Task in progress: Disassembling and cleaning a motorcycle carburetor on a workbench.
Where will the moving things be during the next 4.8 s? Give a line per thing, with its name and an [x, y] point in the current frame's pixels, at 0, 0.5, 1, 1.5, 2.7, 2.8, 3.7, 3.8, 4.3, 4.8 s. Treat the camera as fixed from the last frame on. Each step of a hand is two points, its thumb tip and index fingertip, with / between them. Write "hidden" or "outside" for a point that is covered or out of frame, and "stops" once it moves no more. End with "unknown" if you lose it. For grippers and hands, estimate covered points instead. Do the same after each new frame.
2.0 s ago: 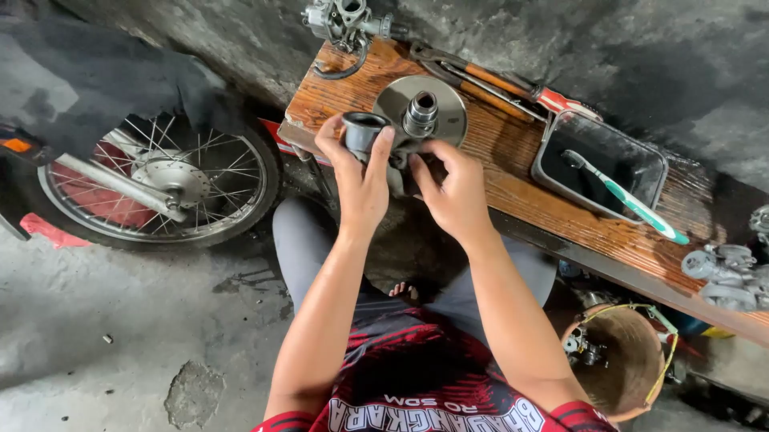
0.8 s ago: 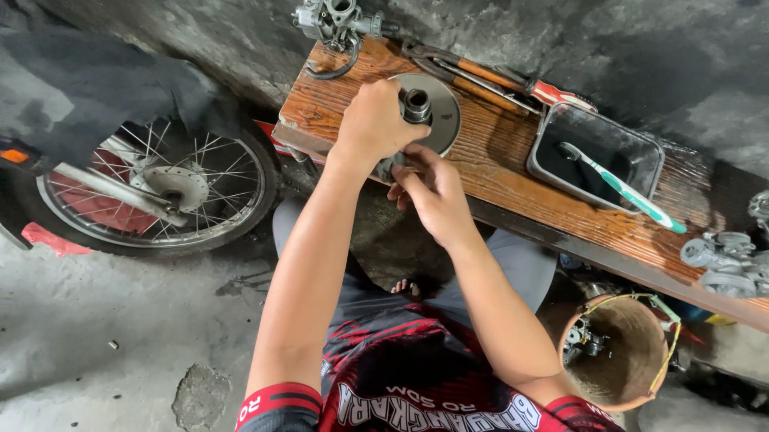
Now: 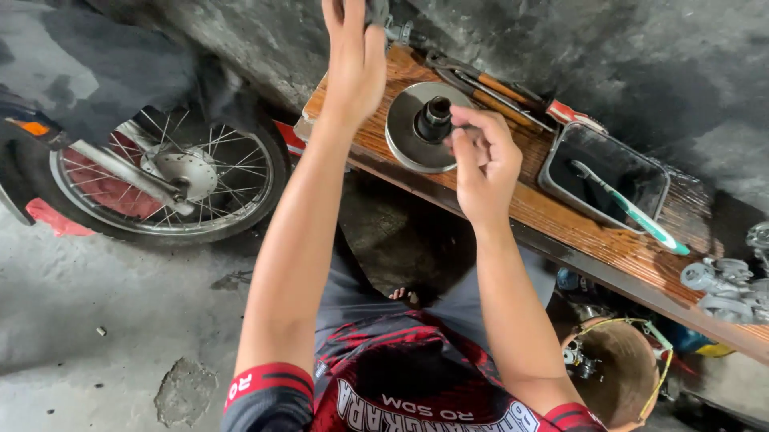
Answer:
round steel pulley with hub: [428, 126] [428, 126] [428, 128] [431, 127] [432, 121] [445, 128] [468, 157] [466, 158] [467, 164] [471, 173]
dark metal sleeve: [431, 126] [431, 126] [430, 124] [435, 119] [446, 117] [466, 125] [488, 164] [486, 164] [497, 167] [490, 182]
grey rag: [377, 12] [376, 26] [374, 41] stops
right hand: [455, 134]/[455, 112] [448, 137]/[469, 102] [423, 142]/[440, 107] [425, 143]/[436, 106] [448, 110]/[453, 94] [475, 115]/[477, 97] [460, 233]/[496, 113] [453, 232]/[491, 119] [468, 214]/[488, 133] [443, 238]/[486, 137]

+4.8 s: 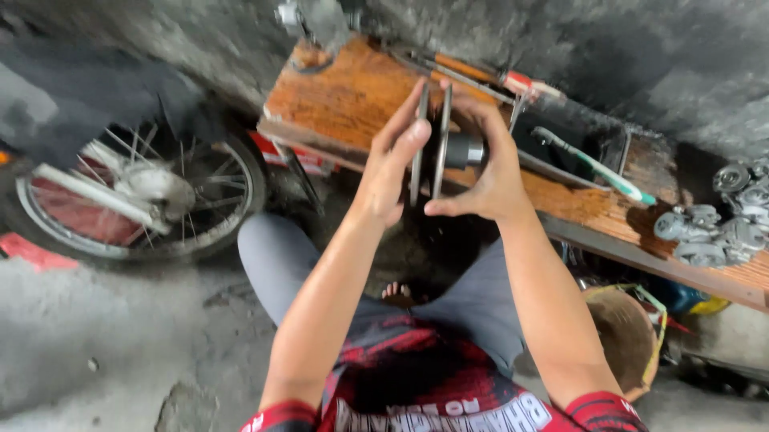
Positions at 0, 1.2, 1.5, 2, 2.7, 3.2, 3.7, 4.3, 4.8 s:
round steel pulley with hub: [437, 144] [419, 144] [417, 139] [430, 138] [419, 150] [433, 143] [423, 141] [411, 140] [419, 132]
dark metal sleeve: [457, 150] [434, 144] [436, 143] [458, 141] [437, 152] [465, 145] [450, 142] [432, 136] [448, 127]
left hand: [420, 129]/[419, 86] [378, 119]/[420, 109] [396, 122]/[394, 88] [426, 156]/[399, 86] [386, 143]/[411, 120] [437, 162]/[397, 86] [406, 154]/[391, 90] [368, 130]/[406, 111] [408, 147]/[378, 92]
right hand: [419, 213]/[447, 105] [409, 214]/[446, 108] [410, 215]/[450, 104] [432, 201]/[459, 108] [406, 221]/[452, 101] [439, 206]/[463, 97] [428, 209]/[465, 83] [415, 217]/[456, 71] [435, 172]/[473, 78]

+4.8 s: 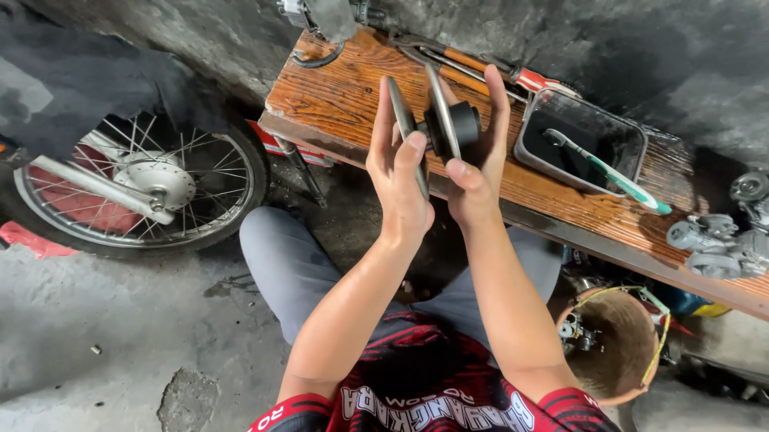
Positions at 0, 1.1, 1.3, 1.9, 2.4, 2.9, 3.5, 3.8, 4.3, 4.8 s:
round steel pulley with hub: [430, 130] [410, 130] [410, 127] [414, 112] [413, 116] [415, 112] [421, 129] [426, 134] [428, 130] [422, 123]
dark metal sleeve: [460, 125] [438, 121] [436, 118] [437, 101] [429, 110] [439, 109] [442, 132] [445, 139] [457, 134] [454, 129]
left hand: [418, 145]/[389, 86] [385, 130]/[381, 84] [374, 123]/[384, 85] [363, 85]/[406, 72] [355, 80]/[403, 70] [384, 91]/[408, 69] [405, 110]/[403, 71] [411, 116]/[409, 77] [415, 132]/[397, 72] [413, 146]/[389, 69]
right hand: [445, 172]/[488, 74] [422, 179]/[470, 73] [460, 162]/[466, 81] [429, 168]/[452, 84] [422, 178]/[441, 77] [426, 187]/[442, 82] [422, 210]/[431, 115] [416, 213]/[438, 126] [430, 203]/[451, 123] [423, 198]/[446, 120]

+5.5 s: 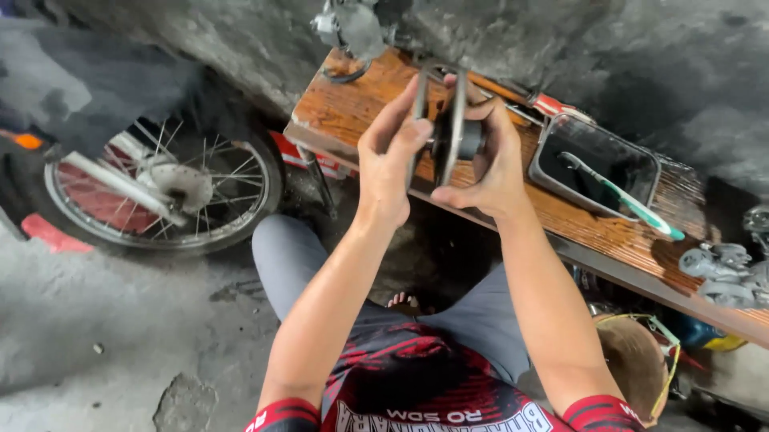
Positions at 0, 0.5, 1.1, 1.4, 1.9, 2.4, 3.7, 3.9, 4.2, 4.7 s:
round steel pulley with hub: [442, 133] [416, 129] [330, 116] [323, 98] [328, 100] [333, 111] stops
dark metal sleeve: [470, 138] [427, 132] [336, 120] [328, 98] [328, 98] [334, 108] stops
small silver carburetor: [720, 275] [720, 275] [720, 275] [720, 275] [720, 275] [720, 275] [720, 275] [720, 275] [720, 275] outside
left hand: [426, 128]/[423, 82] [369, 104]/[400, 92] [302, 134]/[294, 111] [300, 110]/[271, 84] [312, 101]/[292, 69] [335, 100]/[287, 68] [674, 263]/[694, 254] [706, 287]/[736, 270] [760, 329]/[768, 295] outside/[746, 283]
right hand: [433, 199]/[463, 125] [406, 187]/[431, 70] [324, 167]/[317, 57] [304, 131]/[337, 49] [303, 129]/[348, 47] [342, 135]/[358, 66] [682, 245]/[713, 226] [720, 260]/[744, 243] outside outside

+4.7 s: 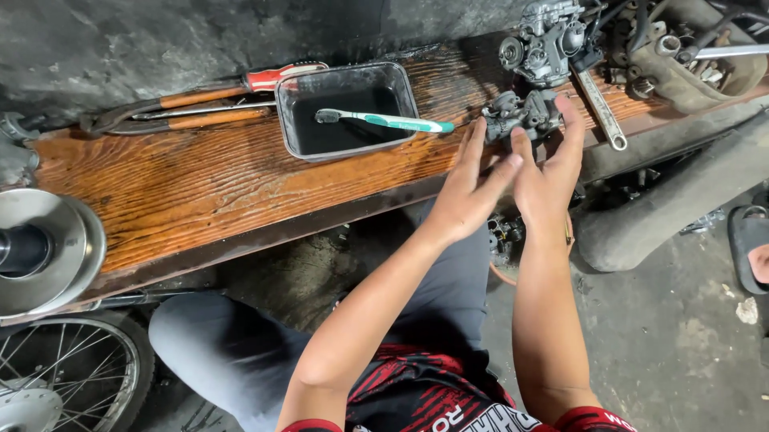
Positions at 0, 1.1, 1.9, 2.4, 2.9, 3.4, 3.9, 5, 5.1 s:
small silver carburetor: [520, 119] [254, 157] [186, 172] [205, 159] [215, 152] [216, 154] [214, 150] [221, 154] [224, 150]
round carburetor top cap: hidden [240, 155] [165, 178] [169, 185] [179, 158] [196, 146] [190, 144] [201, 141] [208, 139]
left hand: [516, 156]/[483, 119] [239, 228]/[150, 191] [175, 196]/[63, 195] [211, 180]/[105, 174] [226, 194]/[141, 130] [207, 186]/[123, 139] [208, 191]/[128, 133] [211, 185]/[140, 131] [214, 183]/[145, 127]
right hand: [518, 132]/[561, 100] [263, 196]/[264, 139] [182, 206]/[163, 164] [139, 207]/[143, 174] [184, 182]/[168, 141] [207, 169]/[221, 141] [212, 168]/[185, 134] [207, 161]/[219, 136] [210, 164]/[205, 126]

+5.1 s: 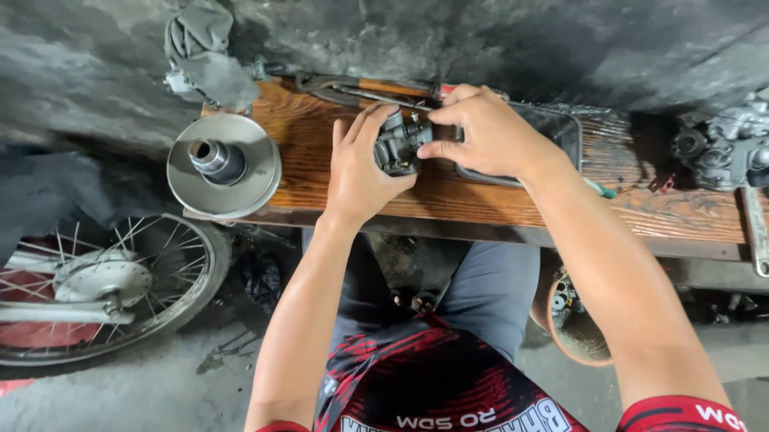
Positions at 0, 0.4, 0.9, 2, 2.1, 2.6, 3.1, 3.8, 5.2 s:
small silver carburetor: [400, 142] [409, 144] [408, 143] [396, 144] [395, 143] [392, 139] [397, 144] [377, 144] [408, 141]
round carburetor top cap: [428, 134] [438, 137] [436, 138] [424, 132] [425, 131] [445, 124] [493, 115] [456, 113] [497, 117]
left hand: [410, 171]/[395, 108] [414, 171]/[405, 106] [408, 180]/[398, 109] [406, 169]/[373, 110] [402, 168]/[371, 112] [398, 167]/[377, 111] [404, 172]/[388, 115] [394, 166]/[351, 115] [420, 165]/[394, 107]
right hand: [423, 156]/[427, 122] [425, 161]/[457, 143] [435, 158]/[445, 127] [433, 126]/[435, 109] [433, 118]/[438, 106] [455, 130]/[445, 108] [477, 133]/[489, 106] [441, 121]/[430, 99] [490, 118]/[479, 100]

